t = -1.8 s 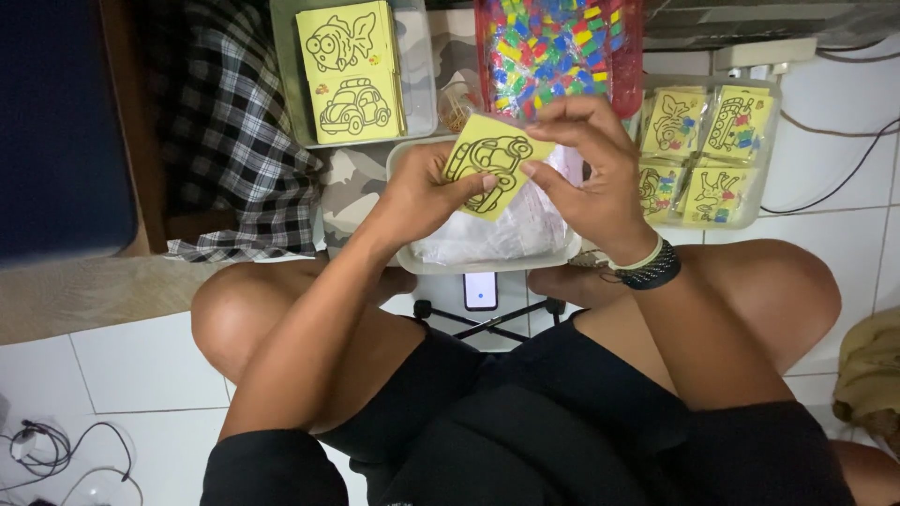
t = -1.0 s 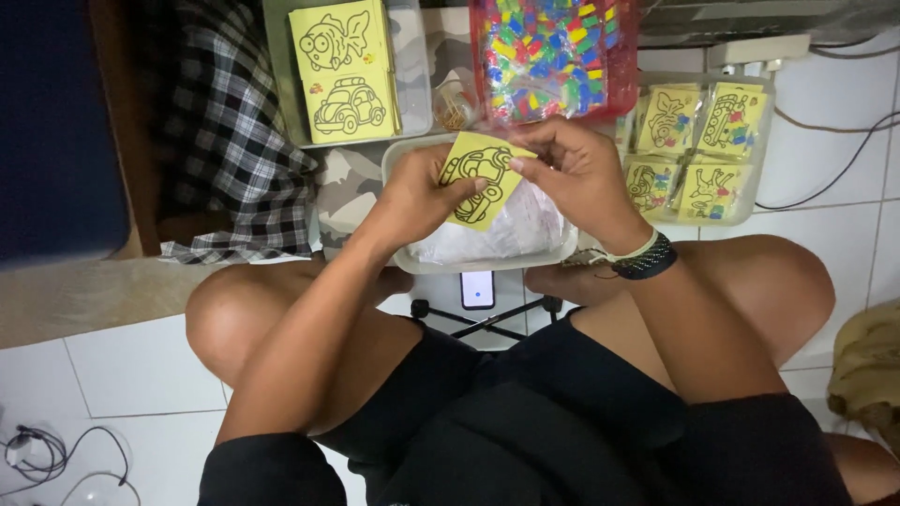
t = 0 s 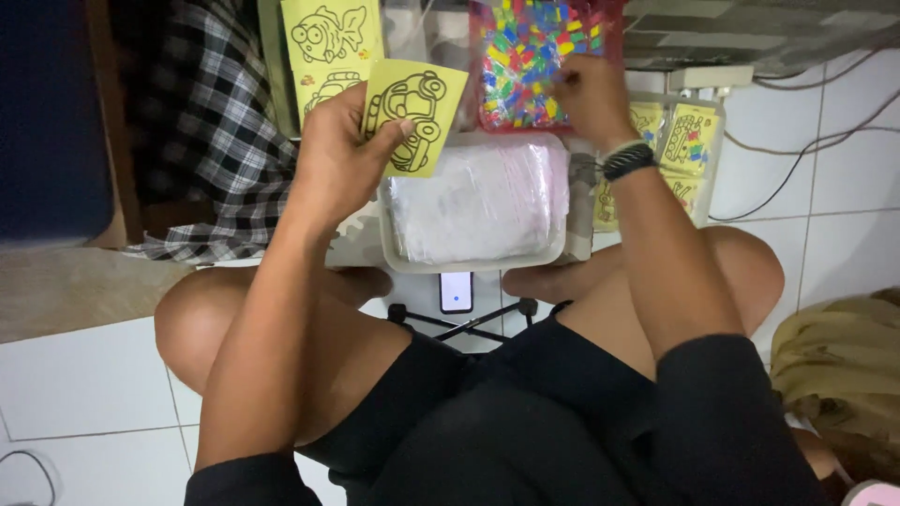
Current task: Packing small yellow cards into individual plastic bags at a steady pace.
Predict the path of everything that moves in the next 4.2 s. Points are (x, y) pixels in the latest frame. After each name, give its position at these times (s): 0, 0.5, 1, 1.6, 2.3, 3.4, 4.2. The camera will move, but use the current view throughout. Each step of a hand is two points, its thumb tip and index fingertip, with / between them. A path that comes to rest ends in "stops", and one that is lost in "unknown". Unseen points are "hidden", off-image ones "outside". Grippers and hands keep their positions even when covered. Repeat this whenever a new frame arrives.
yellow car picture card: (411, 115) (460, 125) (487, 144) (511, 157) (500, 160) (500, 143) (349, 75)
clear plastic bag: (418, 96) (469, 114) (507, 124) (524, 138) (515, 139) (513, 114) (351, 72)
strip of colored sand packets: (565, 80) (585, 118) (571, 129) (546, 134) (532, 139) (515, 164) (373, 120)
left hand: (402, 128)/(404, 117) (439, 138)/(436, 119) (464, 160)/(468, 134) (482, 174)/(487, 156) (493, 175)/(498, 150) (498, 164)/(503, 130) (332, 92)/(336, 65)
right hand: (551, 90)/(557, 84) (583, 125)/(599, 104) (576, 123)/(582, 117) (549, 140)/(555, 116) (562, 138)/(589, 85) (552, 126)/(558, 122) (438, 128)/(460, 108)

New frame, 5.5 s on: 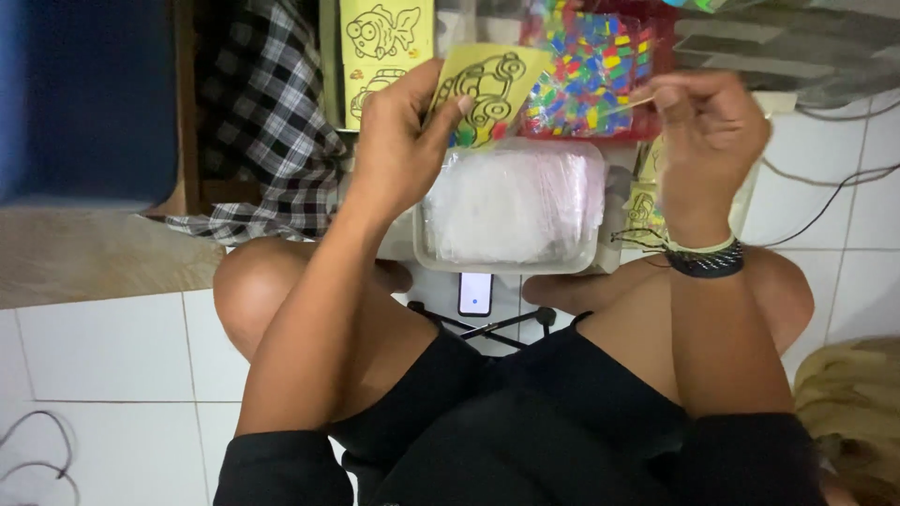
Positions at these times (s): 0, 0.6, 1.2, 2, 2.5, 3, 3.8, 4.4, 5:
yellow car picture card: (485, 94) (554, 157) (562, 163) (561, 157) (558, 164) (561, 166) (550, 162) stops
clear plastic bag: (492, 77) (582, 137) (580, 130) (570, 134) (567, 134) (572, 135) (555, 149) (552, 148) (548, 154)
strip of colored sand packets: (480, 134) (548, 177) (561, 191) (568, 174) (559, 177) (559, 188) (553, 181) (552, 174) (549, 171)
thin wooden stick: (630, 104) (615, 137) hidden hidden hidden hidden hidden hidden hidden
left hand: (461, 104)/(455, 106) (528, 164)/(532, 150) (542, 167)/(550, 159) (553, 165)/(558, 111) (536, 135)/(546, 141) (543, 173)/(569, 121) (543, 142)/(564, 117) (529, 141)/(542, 125) (523, 145)/(526, 139)
right hand: (659, 92)/(671, 89) (624, 134)/(640, 123) (654, 128)/(696, 50) (595, 151)/(596, 151) (603, 137)/(595, 159) (621, 128)/(604, 134) (582, 150)/(587, 123) (585, 149)/(583, 136) (581, 151)/(587, 146)

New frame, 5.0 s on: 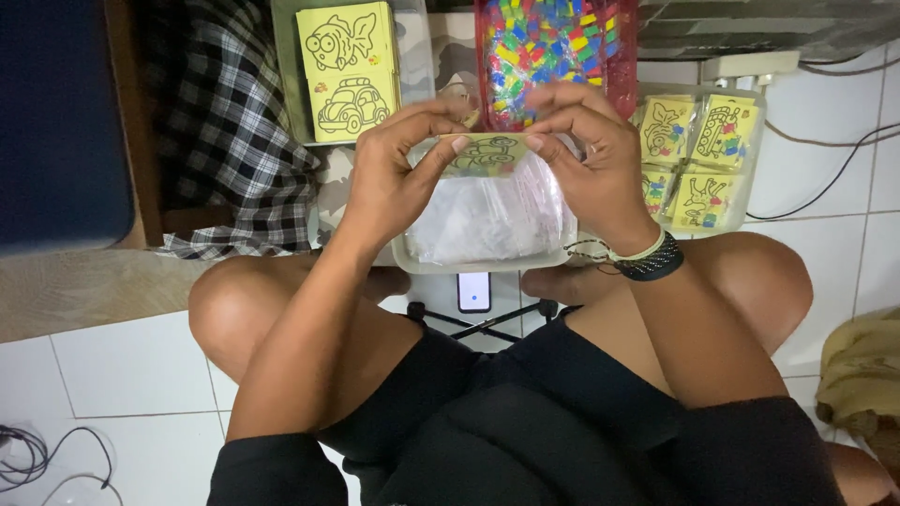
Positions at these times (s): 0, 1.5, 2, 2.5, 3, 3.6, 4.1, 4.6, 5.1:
yellow car picture card: (488, 155) (502, 138) (646, 94) (859, 153) (651, 182) stops
clear plastic bag: (489, 150) (502, 135) (645, 93) (859, 153) (651, 180) stops
strip of colored sand packets: (487, 169) (512, 177) (627, 140) (835, 163) (642, 203) (642, 203) (642, 203) hidden hidden
clear plastic bag: hidden hidden hidden hidden hidden hidden (494, 193) (492, 158) (485, 181)
left hand: (461, 143)/(464, 137) (459, 134)/(456, 122) (476, 179)/(478, 158) (476, 212)/(491, 185) (492, 213)/(505, 173) (496, 204)/(501, 186) (484, 205)/(477, 182) (471, 185)/(472, 183) (473, 180)/(473, 163)
right hand: (525, 143)/(529, 138) (538, 135)/(545, 128) (679, 90)/(683, 75) outside (665, 181)/(689, 156) (666, 187)/(676, 171) outside (496, 192)/(508, 141) (504, 169)/(515, 96)

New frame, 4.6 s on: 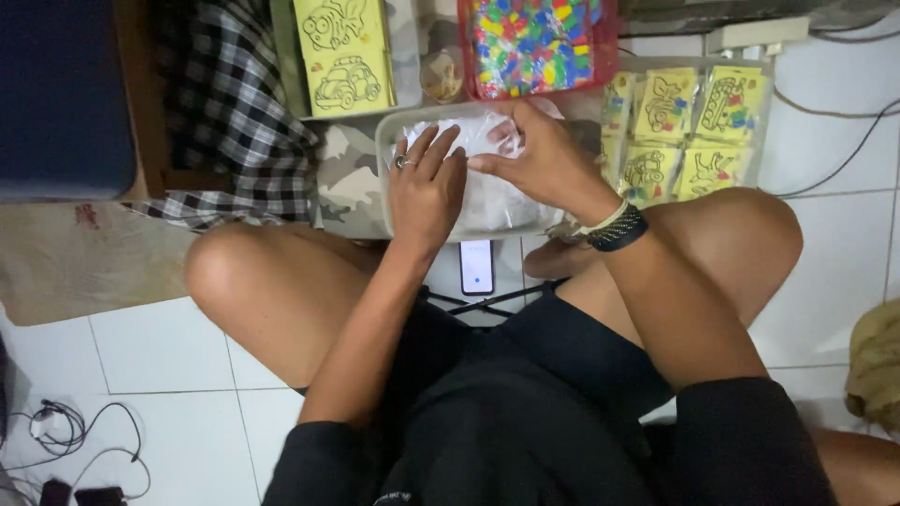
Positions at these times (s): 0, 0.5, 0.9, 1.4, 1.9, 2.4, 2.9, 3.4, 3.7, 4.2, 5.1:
clear plastic bag: (489, 138) (480, 158) (497, 143) (501, 144) (507, 134) (392, 57) (298, 32) (317, 43) (314, 39) (318, 27) (325, 27)
left hand: (463, 156)/(463, 154) (461, 144)/(462, 129) (465, 142)/(472, 130) (467, 142)/(462, 123) (481, 156)/(485, 138) (353, 67)/(343, 49) (226, 32)/(212, 15) (211, 31)/(188, 8) (204, 21)/outside (202, 13)/outside (207, 11)/outside
right hand: (484, 160)/(496, 109) (490, 132)/(499, 60) (501, 106)/(509, 73) (485, 153)/(488, 115) (502, 137)/(506, 135) (520, 104)/(517, 101) (378, 93)/(365, 82) (371, 111)/(378, 52) (367, 110)/(370, 55) (418, 130)/(420, 85) (443, 131)/(445, 101)

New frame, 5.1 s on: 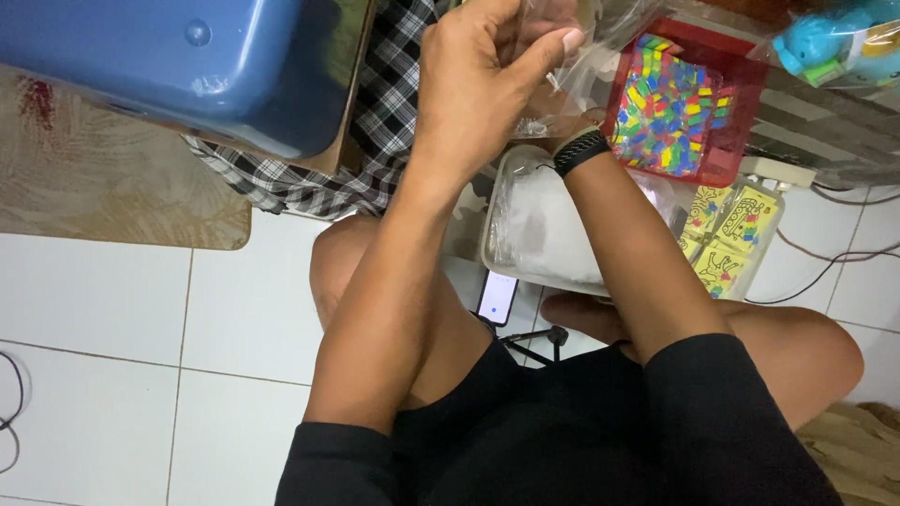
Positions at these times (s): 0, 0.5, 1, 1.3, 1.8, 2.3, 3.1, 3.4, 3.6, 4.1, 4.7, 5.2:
clear plastic bag: (565, 70) (570, 75) (565, 72) (592, 50) (665, 133) (667, 192) (673, 210) (657, 210) (658, 206) (692, 207) (684, 205) (673, 205)
yellow car picture card: hidden hidden hidden (591, 138) (748, 151) (803, 141) (744, 161) (704, 183) (682, 186) (709, 196) (696, 198) (683, 197)
left hand: (567, 42)/(565, 8) (579, 44)/(576, 27) (572, 38)/(570, 20) (591, 44)/(587, 22) (631, 155)/(635, 144) (644, 202)/(647, 191) (653, 211)/(657, 203) (639, 211)/(640, 203) (639, 203)/(640, 196) (650, 188)/(661, 178) (640, 167)/(670, 163) (637, 167)/(667, 164)
right hand: (542, 177)/(559, 153) (517, 124)/(530, 103) (532, 109)/(543, 96) (622, 141)/(636, 142) (757, 177)/(791, 163) (780, 179)/(888, 128) (768, 177)/(805, 141) (736, 187)/(759, 171) (723, 193)/(747, 195) (763, 211)/(744, 224) (720, 227)/(717, 232) (706, 230)/(705, 227)

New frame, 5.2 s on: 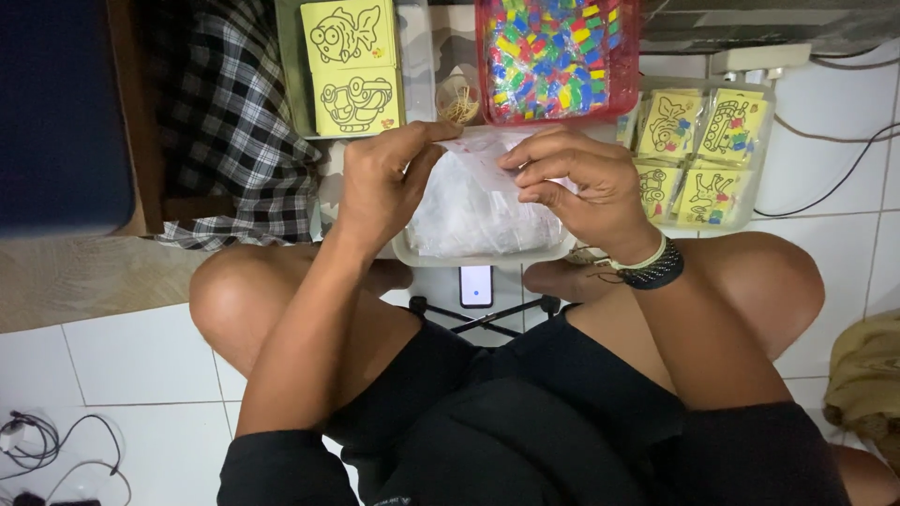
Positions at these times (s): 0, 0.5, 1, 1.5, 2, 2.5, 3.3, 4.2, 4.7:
clear plastic bag: (478, 171) (493, 173) (505, 170) (508, 172) (507, 173) (507, 167) (503, 169) (474, 122) (421, 91)
yellow car picture card: (485, 160) (504, 159) (528, 146) (531, 150) (518, 165) (520, 155) (494, 193) (468, 139) (413, 106)
left hand: (439, 143)/(456, 133) (471, 184)/(488, 126) (492, 178)/(532, 155) (496, 194)/(520, 153) (494, 194)/(503, 140) (489, 186)/(490, 127) (483, 158)/(486, 156) (445, 149)/(443, 129) (393, 113)/(387, 99)
right hand: (515, 188)/(517, 184) (555, 135)/(544, 111) (533, 140)/(541, 104) (537, 160)/(559, 87) (552, 151)/(558, 91) (562, 134)/(572, 107) (516, 161)/(519, 150) (599, 77)/(599, 64) (564, 101)/(577, 71)

